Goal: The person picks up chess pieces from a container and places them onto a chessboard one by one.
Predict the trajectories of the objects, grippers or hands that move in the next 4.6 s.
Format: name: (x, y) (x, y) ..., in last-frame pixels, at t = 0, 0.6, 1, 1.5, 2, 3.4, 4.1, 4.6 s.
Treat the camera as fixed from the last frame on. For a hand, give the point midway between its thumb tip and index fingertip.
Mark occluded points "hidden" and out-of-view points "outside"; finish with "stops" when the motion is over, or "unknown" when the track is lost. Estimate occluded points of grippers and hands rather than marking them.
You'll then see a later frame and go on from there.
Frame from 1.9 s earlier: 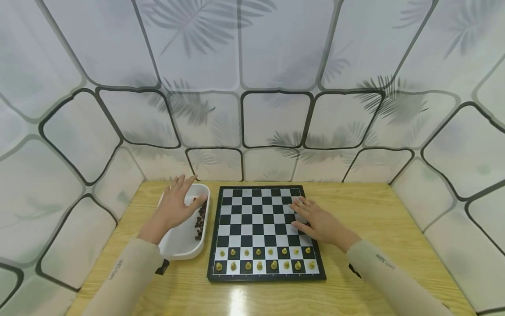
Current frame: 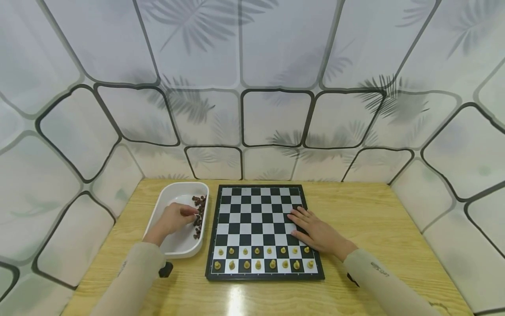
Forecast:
dark brown chess piece: (197, 218) (193, 215) (190, 215) (189, 215) (186, 212) (228, 182) (244, 181) (250, 186)
left hand: (197, 216) (197, 216) (195, 217) (193, 217) (192, 214) (233, 184) (250, 183) (255, 189)

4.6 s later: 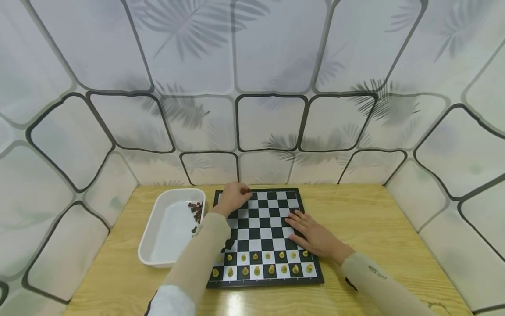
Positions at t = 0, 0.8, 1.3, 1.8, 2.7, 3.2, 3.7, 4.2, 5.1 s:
left hand: (251, 193) (254, 195) (254, 195) (253, 195) (224, 188) (197, 194) (189, 203) stops

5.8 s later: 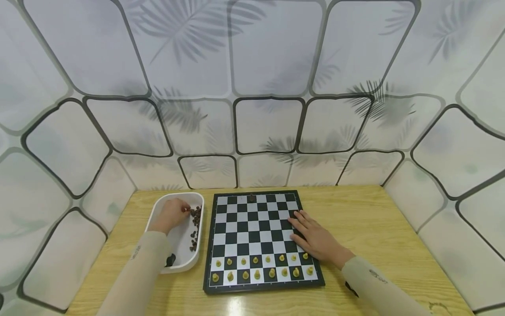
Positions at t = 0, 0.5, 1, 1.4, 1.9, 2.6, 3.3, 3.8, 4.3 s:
dark brown chess piece: (185, 209) (187, 209) (184, 199) (192, 193) (209, 189) (220, 192) (226, 195) stops
left hand: (190, 211) (188, 213) (190, 202) (198, 196) (215, 192) (225, 195) (231, 199) stops

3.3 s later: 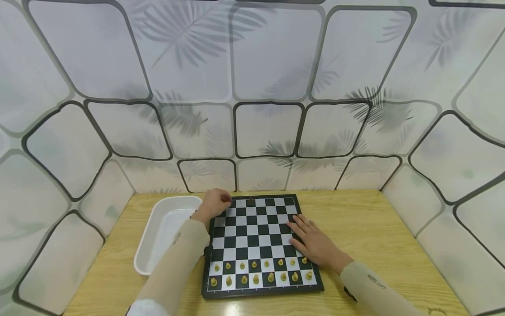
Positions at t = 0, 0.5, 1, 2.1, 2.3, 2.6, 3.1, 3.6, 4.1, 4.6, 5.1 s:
left hand: (231, 202) (231, 203) (232, 202) (232, 203) (231, 202) (225, 194) (205, 194) (196, 201) (191, 210) (193, 216) (197, 220)

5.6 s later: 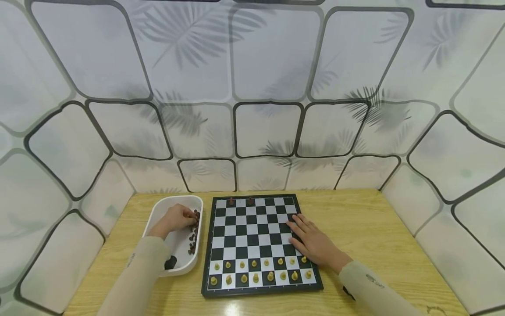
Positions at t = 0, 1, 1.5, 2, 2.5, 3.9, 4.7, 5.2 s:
dark brown chess pawn: (193, 220) (191, 206) (196, 198) (205, 197) (220, 195) (273, 201) (286, 204) (287, 206)
left hand: (196, 221) (194, 205) (199, 198) (208, 199) (223, 197) (275, 202) (288, 204) (291, 206)

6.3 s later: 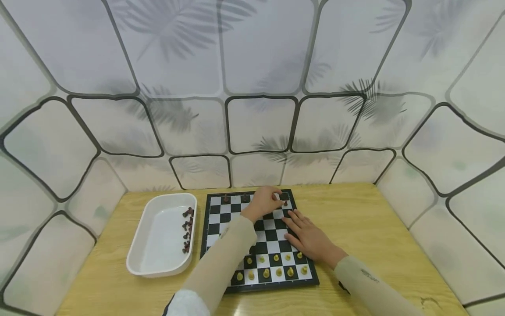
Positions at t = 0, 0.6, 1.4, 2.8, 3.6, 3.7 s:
left hand: (282, 196) (235, 187) (189, 202) (186, 210) (186, 215) (186, 215)

